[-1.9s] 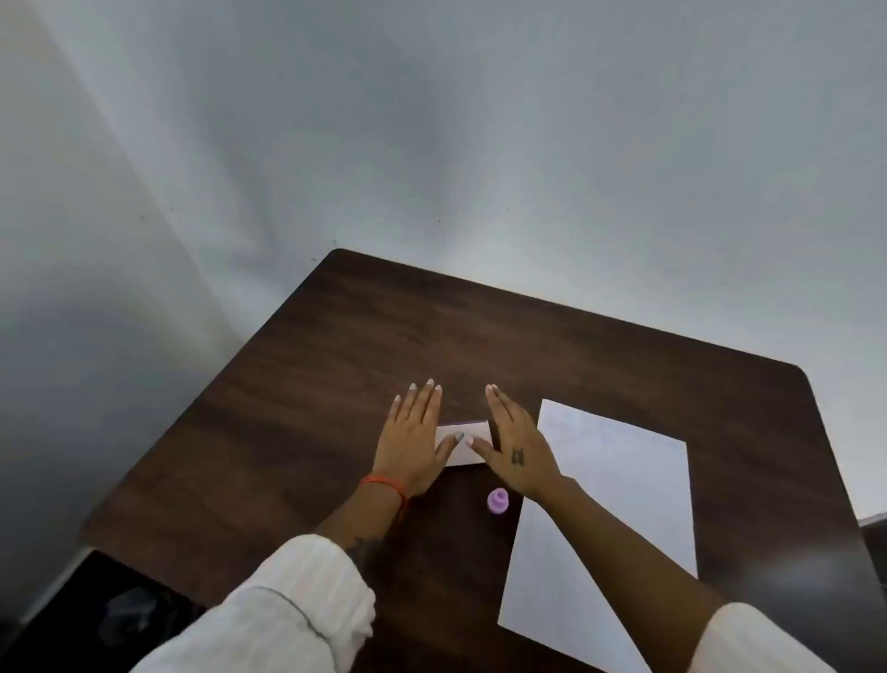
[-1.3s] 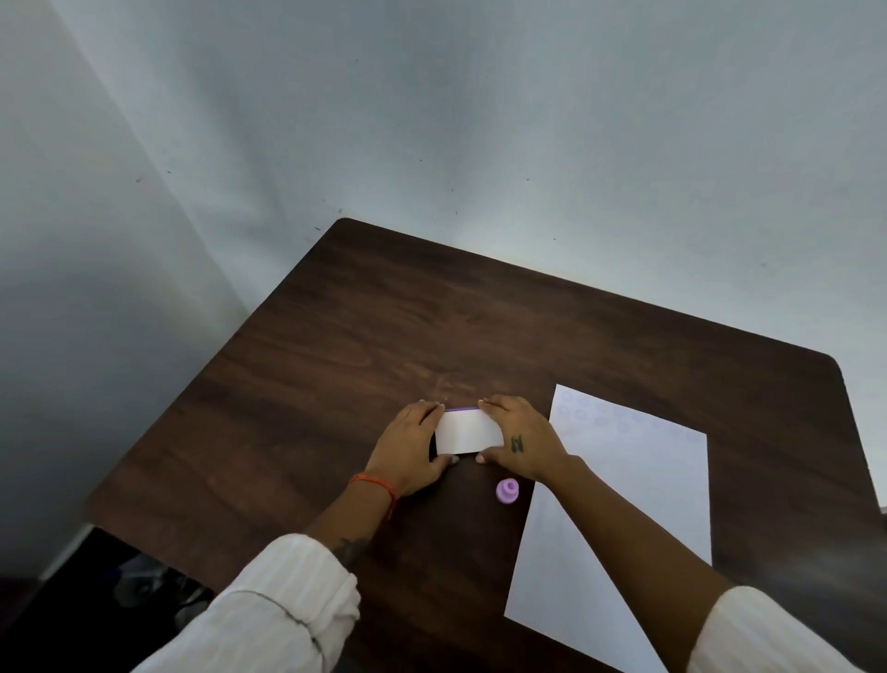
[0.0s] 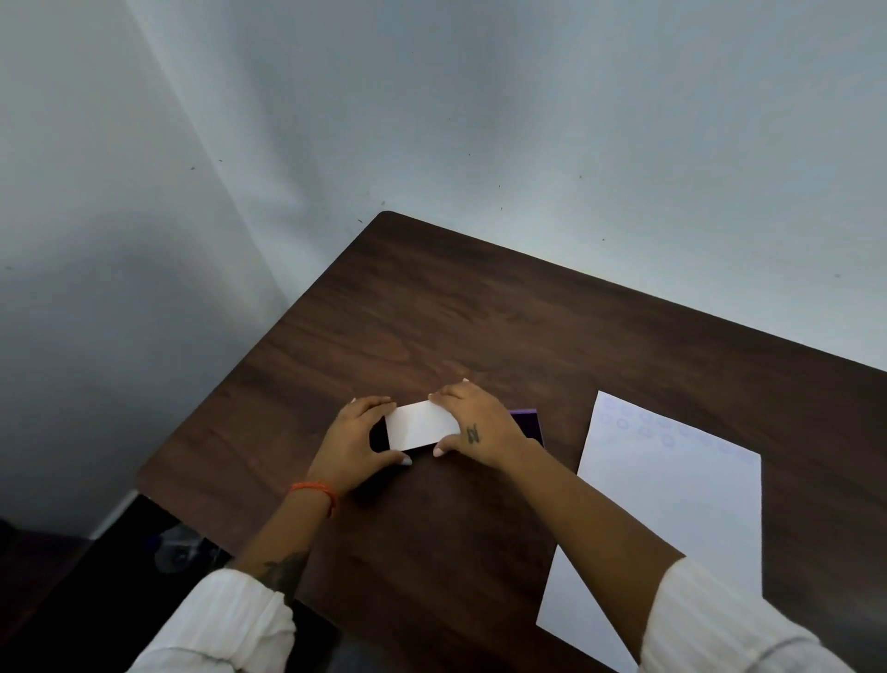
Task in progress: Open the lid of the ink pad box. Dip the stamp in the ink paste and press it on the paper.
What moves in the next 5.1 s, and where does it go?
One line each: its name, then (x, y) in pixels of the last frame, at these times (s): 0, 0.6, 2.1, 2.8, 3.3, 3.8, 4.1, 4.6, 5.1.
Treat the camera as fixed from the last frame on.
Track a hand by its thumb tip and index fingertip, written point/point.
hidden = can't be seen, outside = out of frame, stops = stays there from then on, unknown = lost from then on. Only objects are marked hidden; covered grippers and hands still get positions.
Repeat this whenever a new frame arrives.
small pink stamp: hidden hidden (554, 476) (551, 484) (550, 490) (559, 486) (564, 483) (511, 436) (488, 441)
round pink stamp cap: hidden hidden (543, 481) (540, 491) (539, 495) (532, 496) (528, 494) stops
left hand: (411, 457)/(393, 398) (418, 457)/(402, 396) (551, 485)/(547, 464) (551, 493)/(544, 473) (546, 498)/(541, 477) (540, 503)/(539, 485) (531, 498)/(525, 460) (490, 458)/(475, 395) (490, 457)/(477, 402)
right hand: (434, 446)/(432, 389) (436, 447)/(428, 386) (544, 476)/(551, 469) (547, 478)/(555, 476) (545, 483)/(552, 472) (556, 480)/(560, 473) (558, 476)/(566, 469) (513, 438)/(510, 436) (498, 452)/(485, 422)

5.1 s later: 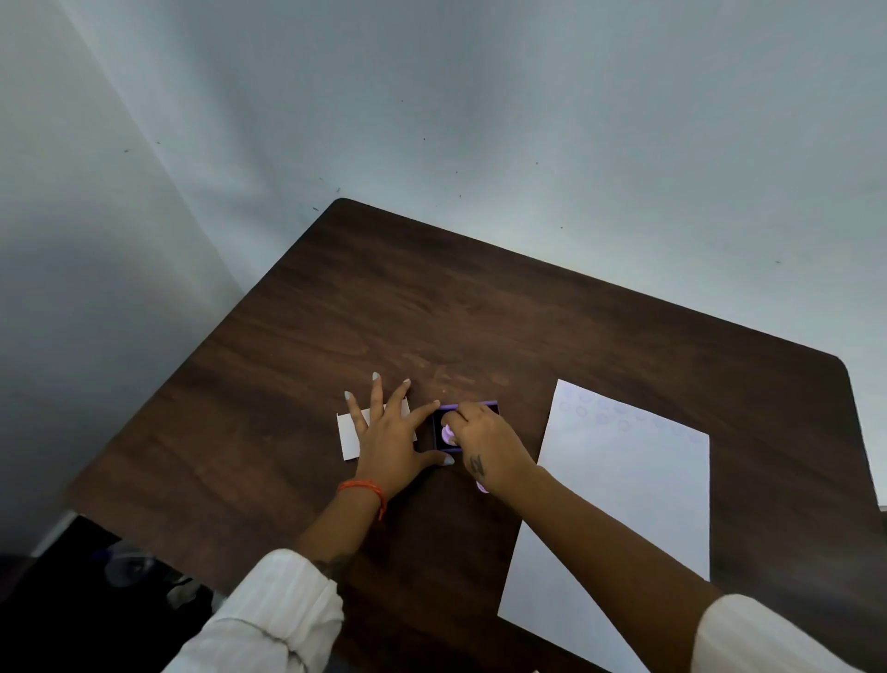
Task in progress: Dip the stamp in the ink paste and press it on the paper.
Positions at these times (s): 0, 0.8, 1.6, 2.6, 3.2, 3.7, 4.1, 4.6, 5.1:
small pink stamp: (449, 434) (445, 427) (445, 436) (450, 417) (629, 470) (717, 492) (679, 426) (657, 426) (645, 428)
left hand: (451, 451)/(437, 395) (452, 450)/(437, 395) (450, 451)/(437, 396) (451, 453)/(438, 395) (518, 457)/(504, 392) (609, 473)/(600, 409) (600, 473)/(591, 405) stops
right hand: (458, 446)/(446, 416) (448, 443)/(441, 406) (450, 448)/(438, 414) (455, 418)/(452, 412) (634, 473)/(620, 461) (717, 493)/(708, 483) (676, 423)/(681, 417) (652, 428)/(655, 420) (648, 435)/(648, 419)

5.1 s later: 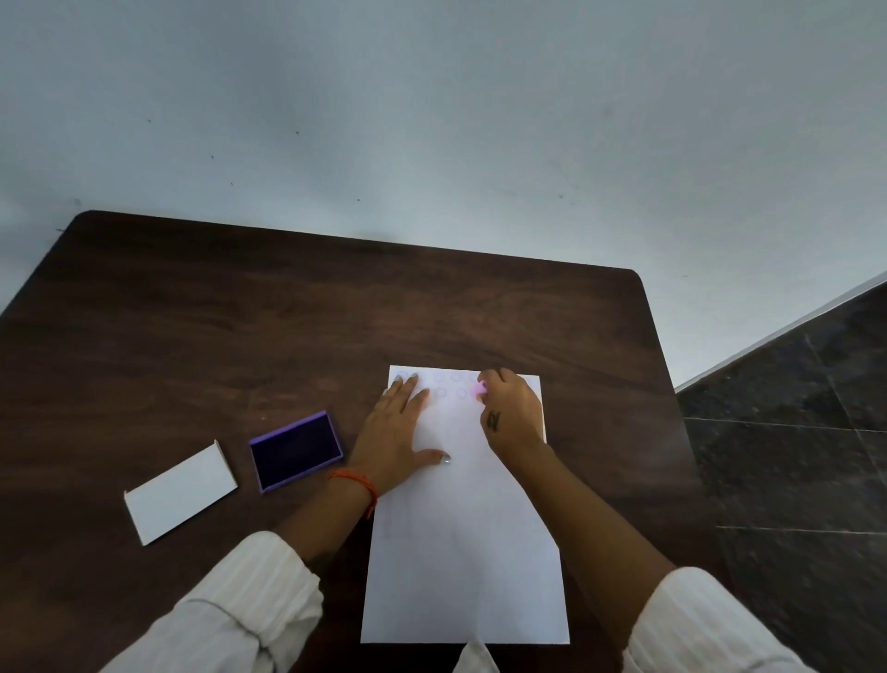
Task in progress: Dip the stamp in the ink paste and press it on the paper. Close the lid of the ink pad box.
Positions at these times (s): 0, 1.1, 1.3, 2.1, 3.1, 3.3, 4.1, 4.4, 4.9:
small pink stamp: (481, 390) (515, 370) (524, 382) (417, 485) (356, 491) (354, 489) (348, 495) (344, 493) (353, 488)
left hand: (449, 446)/(425, 379) (449, 442)/(421, 372) (440, 422)/(412, 362) (323, 536)/(299, 490) (330, 515)/(322, 491) stops
right hand: (484, 397)/(482, 380) (510, 369)/(510, 370) (524, 387)/(515, 385) (413, 497)/(402, 485) (331, 505)/(338, 489) (333, 506)/(339, 488) (331, 508)/(332, 491) (333, 494)/(333, 492) (334, 505)/(337, 483)

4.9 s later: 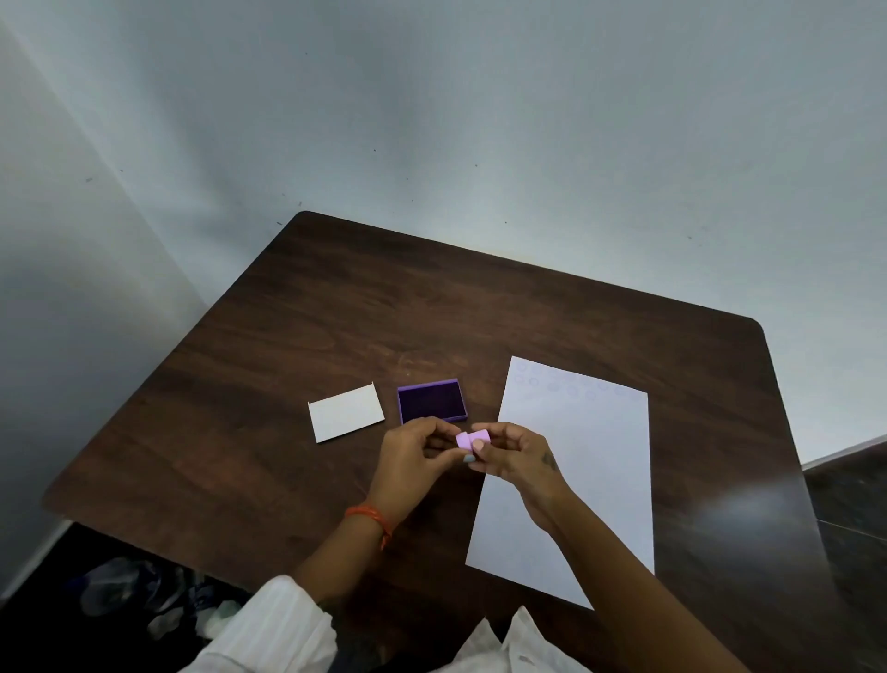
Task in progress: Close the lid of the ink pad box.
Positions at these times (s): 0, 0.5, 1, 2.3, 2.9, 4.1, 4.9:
white ink pad lid: (345, 413) (345, 413) (345, 413) (371, 396) (435, 405) stops
left hand: (467, 450)/(462, 429) (461, 459)/(447, 414) (447, 460)/(438, 421) (354, 418)/(341, 373) (419, 423)/(403, 377) stops
right hand: (469, 438)/(470, 426) (470, 418)/(474, 426) (459, 429)/(470, 422) (393, 408)/(384, 359) (454, 420)/(450, 375) (450, 413)/(443, 372) (445, 419)/(440, 374)

